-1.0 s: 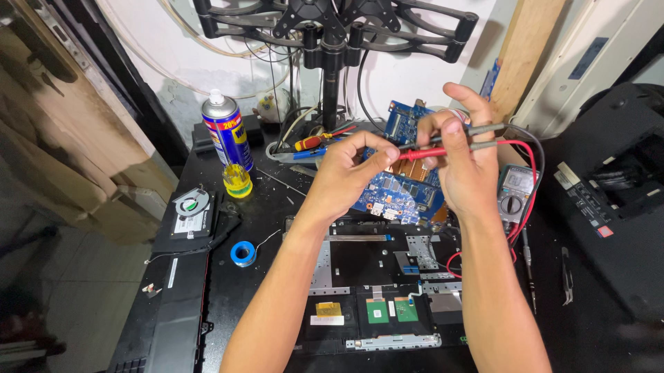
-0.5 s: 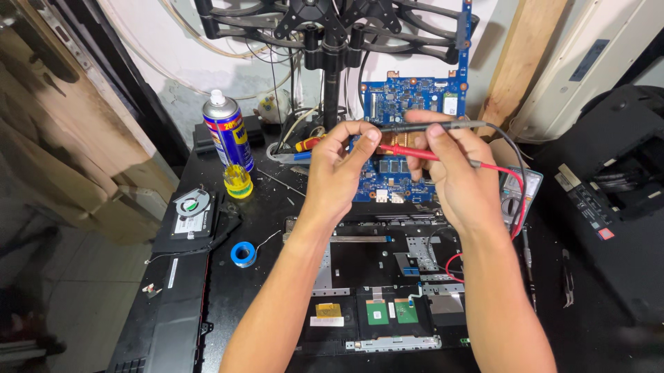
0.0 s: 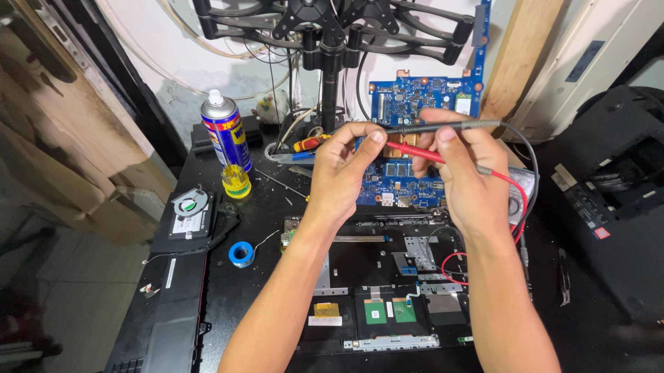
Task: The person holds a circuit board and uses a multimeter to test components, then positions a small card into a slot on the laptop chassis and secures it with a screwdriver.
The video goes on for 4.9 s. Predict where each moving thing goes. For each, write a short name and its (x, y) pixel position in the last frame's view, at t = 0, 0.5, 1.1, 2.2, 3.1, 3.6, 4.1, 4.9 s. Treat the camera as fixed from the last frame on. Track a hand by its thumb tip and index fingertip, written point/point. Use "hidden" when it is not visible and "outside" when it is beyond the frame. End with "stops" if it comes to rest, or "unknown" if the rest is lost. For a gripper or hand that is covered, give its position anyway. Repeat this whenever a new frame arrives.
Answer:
blue laptop motherboard: (417, 143) (416, 143) (410, 142) (413, 135) (413, 146) (418, 166) (429, 165) (428, 158)
red multimeter probe: (430, 156) (427, 160) (435, 156) (442, 151) (439, 154) (426, 159) (428, 169) (442, 160)
black multimeter probe: (440, 126) (441, 133) (452, 132) (458, 129) (453, 132) (445, 137) (455, 130) (452, 132)
left hand: (381, 137)/(384, 134) (381, 140)/(384, 139) (375, 144)/(383, 111) (374, 143)/(383, 103) (368, 135)/(383, 119) (389, 144)/(393, 145) (397, 146)/(401, 148) (387, 139)/(390, 147)
right hand: (446, 130)/(427, 116) (437, 137)/(421, 122) (446, 135)/(436, 122) (454, 134)/(439, 120) (452, 138)/(436, 124) (432, 147)/(429, 124) (437, 141)/(423, 128) (452, 137)/(436, 118)

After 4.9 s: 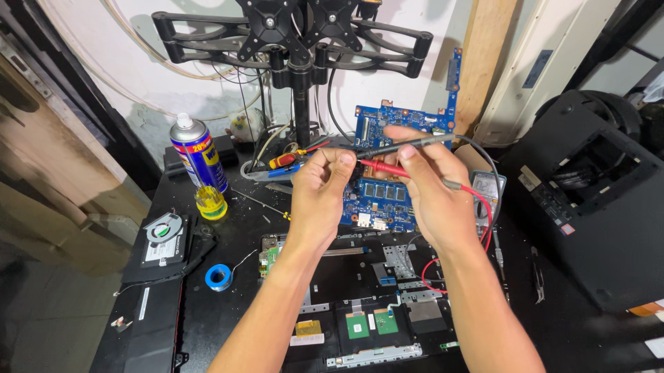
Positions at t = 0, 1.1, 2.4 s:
blue laptop motherboard: (390, 170) (389, 161) (394, 152)
red multimeter probe: (400, 172) (420, 163) (419, 162)
black multimeter probe: (407, 145) (433, 132) (435, 134)
left hand: (349, 155)/(354, 162) (350, 155)/(361, 137) (354, 158)/(358, 127)
right hand: (406, 149)/(391, 133) (432, 134)/(431, 116) (435, 136)/(435, 123)

